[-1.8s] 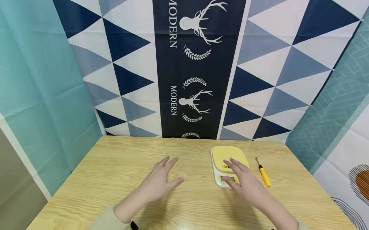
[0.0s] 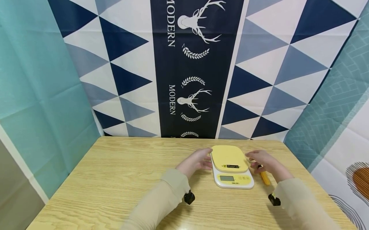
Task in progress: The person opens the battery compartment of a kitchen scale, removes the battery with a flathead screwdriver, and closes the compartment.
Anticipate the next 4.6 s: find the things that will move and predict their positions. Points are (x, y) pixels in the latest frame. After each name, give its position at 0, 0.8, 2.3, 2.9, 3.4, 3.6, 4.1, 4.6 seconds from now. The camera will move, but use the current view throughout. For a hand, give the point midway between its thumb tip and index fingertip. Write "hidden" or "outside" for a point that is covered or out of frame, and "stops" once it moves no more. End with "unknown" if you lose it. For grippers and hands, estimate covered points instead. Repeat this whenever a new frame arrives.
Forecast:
yellow and white kitchen scale: (232, 167) (231, 166) (229, 166) (224, 162) (219, 159) (217, 158) (211, 159) (206, 158)
left hand: (217, 151) (216, 154) (216, 156) (209, 152) (205, 148) (202, 147) (196, 147) (191, 147)
right hand: (253, 156) (250, 155) (250, 156) (245, 152) (242, 147) (240, 146) (236, 146) (232, 146)

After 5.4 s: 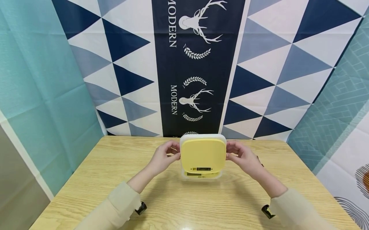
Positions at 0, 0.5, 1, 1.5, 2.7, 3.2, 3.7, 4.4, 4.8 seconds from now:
yellow and white kitchen scale: (203, 157) (200, 158) (198, 162) (196, 167) (193, 176) stops
left hand: (187, 152) (184, 157) (181, 160) (178, 165) (178, 179) (179, 181) (180, 185) (180, 183) (179, 172)
right hand: (230, 150) (229, 155) (226, 163) (223, 170) (221, 182) (218, 184) (218, 185) (218, 184) (219, 177)

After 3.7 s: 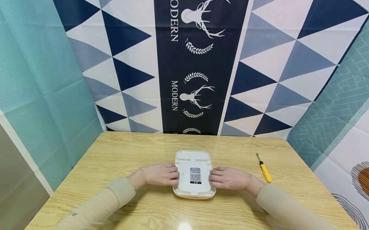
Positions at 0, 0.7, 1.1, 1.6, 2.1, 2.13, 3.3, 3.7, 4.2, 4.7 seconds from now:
left hand: (181, 182) (181, 180) (180, 169) (182, 152) (182, 146) (182, 147) (185, 151) (185, 151) (184, 152) (181, 152)
right hand: (219, 182) (219, 181) (220, 174) (225, 173) (225, 179) (225, 179) (219, 187) (220, 187) (220, 186) (222, 181)

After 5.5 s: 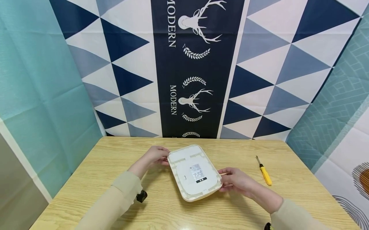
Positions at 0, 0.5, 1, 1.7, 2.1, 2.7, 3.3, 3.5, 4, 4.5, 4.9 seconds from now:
small white battery cover: (187, 176) (189, 175) (190, 175) (195, 177) (196, 180) (198, 183) stops
left hand: (176, 154) (174, 155) (170, 159) (169, 171) (169, 178) (171, 190) (174, 192) (174, 192) (174, 191) (171, 178) (172, 170)
right hand: (224, 176) (226, 171) (225, 165) (225, 160) (222, 159) (217, 158) stops

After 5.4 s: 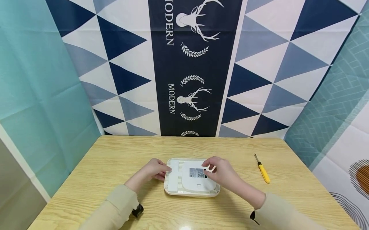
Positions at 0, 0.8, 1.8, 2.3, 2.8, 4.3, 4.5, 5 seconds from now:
right hand: (210, 170) (203, 183) (202, 184) (204, 182) (204, 184) (207, 173) (208, 171) (215, 165)

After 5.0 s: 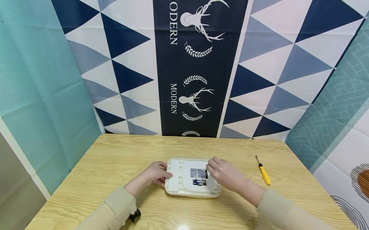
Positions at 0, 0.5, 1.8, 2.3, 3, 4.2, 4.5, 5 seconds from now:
right hand: (217, 166) (226, 160) (238, 157) (237, 157) (236, 160) (245, 157) (252, 159) (260, 165)

